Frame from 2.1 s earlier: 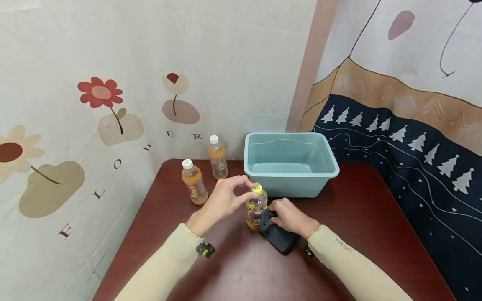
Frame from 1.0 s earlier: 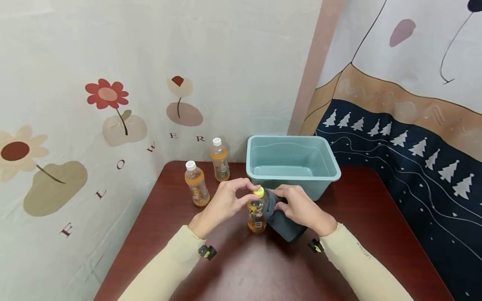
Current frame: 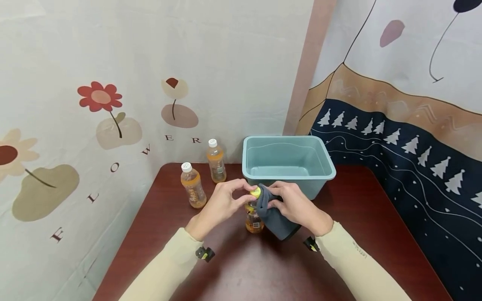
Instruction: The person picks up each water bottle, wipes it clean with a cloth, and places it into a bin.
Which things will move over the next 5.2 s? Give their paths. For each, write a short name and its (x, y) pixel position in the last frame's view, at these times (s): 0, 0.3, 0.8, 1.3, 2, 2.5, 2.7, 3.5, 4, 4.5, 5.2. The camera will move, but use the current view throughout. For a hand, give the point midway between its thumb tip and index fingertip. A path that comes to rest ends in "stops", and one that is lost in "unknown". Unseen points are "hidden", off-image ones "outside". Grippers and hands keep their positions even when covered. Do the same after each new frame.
dark gray cloth: (276, 216) (279, 224) (277, 237) (278, 237) (280, 221) (276, 211) (276, 211) (276, 215) (280, 227) (278, 237) (278, 235)
right hand: (258, 199) (261, 207) (264, 224) (261, 221) (261, 202) (257, 195) (255, 195) (259, 198) (262, 209) (262, 222) (261, 216)

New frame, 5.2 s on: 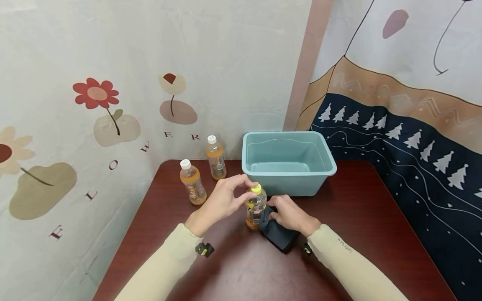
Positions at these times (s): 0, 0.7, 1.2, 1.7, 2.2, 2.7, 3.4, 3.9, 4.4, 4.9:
dark gray cloth: (278, 232) (281, 216) (277, 210) (277, 210) (284, 207) (285, 207) (281, 207) (272, 210) (275, 211) (278, 221)
right hand: (261, 213) (261, 195) (257, 192) (258, 192) (267, 190) (270, 191) (265, 191) (256, 197) (260, 198) (263, 206)

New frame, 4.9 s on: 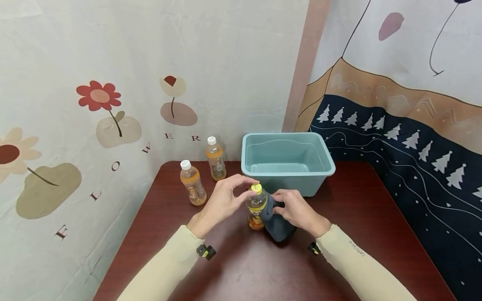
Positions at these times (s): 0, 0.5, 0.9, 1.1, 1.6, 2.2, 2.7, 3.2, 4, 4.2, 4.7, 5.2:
dark gray cloth: (277, 221) (279, 232) (279, 231) (280, 228) (279, 213) (276, 211) (278, 217) (278, 229) (280, 233) (280, 231) (281, 217) (277, 208)
right hand: (262, 206) (261, 218) (261, 210) (262, 206) (260, 195) (258, 195) (262, 201) (261, 212) (260, 215) (261, 211) (262, 198) (258, 193)

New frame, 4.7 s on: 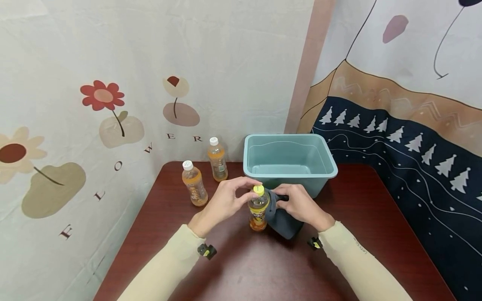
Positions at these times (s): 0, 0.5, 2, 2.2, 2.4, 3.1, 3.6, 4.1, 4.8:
dark gray cloth: (283, 218) (279, 210) (279, 233) (280, 235) (279, 236) (278, 234) (278, 222) (277, 213) (277, 212)
right hand: (264, 199) (260, 194) (263, 213) (263, 217) (263, 218) (263, 212) (264, 201) (261, 196) (261, 195)

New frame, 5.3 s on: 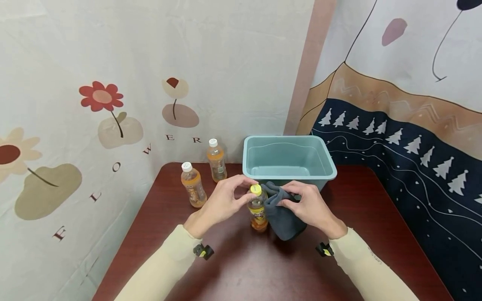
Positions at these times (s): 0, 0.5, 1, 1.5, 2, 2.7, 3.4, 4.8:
yellow-capped tea bottle: (258, 210) (254, 197) (254, 168) (262, 139) (260, 141) (258, 155) stops
dark gray cloth: (284, 214) (290, 215) (296, 216) (298, 215) (301, 216) (304, 219) (303, 221) (304, 225)
left hand: (251, 192) (243, 173) (243, 137) (252, 114) (255, 118) (253, 136) (255, 138) (224, 147)
right hand: (270, 199) (278, 200) (285, 201) (287, 200) (289, 201) (292, 203) (291, 206) (293, 209)

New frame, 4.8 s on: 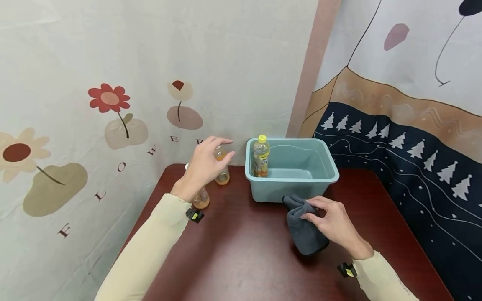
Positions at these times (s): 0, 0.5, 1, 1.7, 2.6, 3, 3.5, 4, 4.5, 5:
dark gray cloth: (305, 227) (308, 227) (308, 227) (306, 226) (305, 227) (303, 226) (301, 224) (290, 216) (279, 216) (285, 226)
white-capped tea bottle: (200, 196) (200, 196) (196, 186) (200, 188) (227, 200) (247, 207) (265, 212) stops
left hand: (227, 148) (197, 157) (185, 166) (189, 170) (220, 184) (243, 191) (263, 197) stops
right hand: (294, 211) (296, 211) (297, 212) (296, 211) (294, 211) (293, 210) (290, 208) (279, 202) (268, 203) (271, 208)

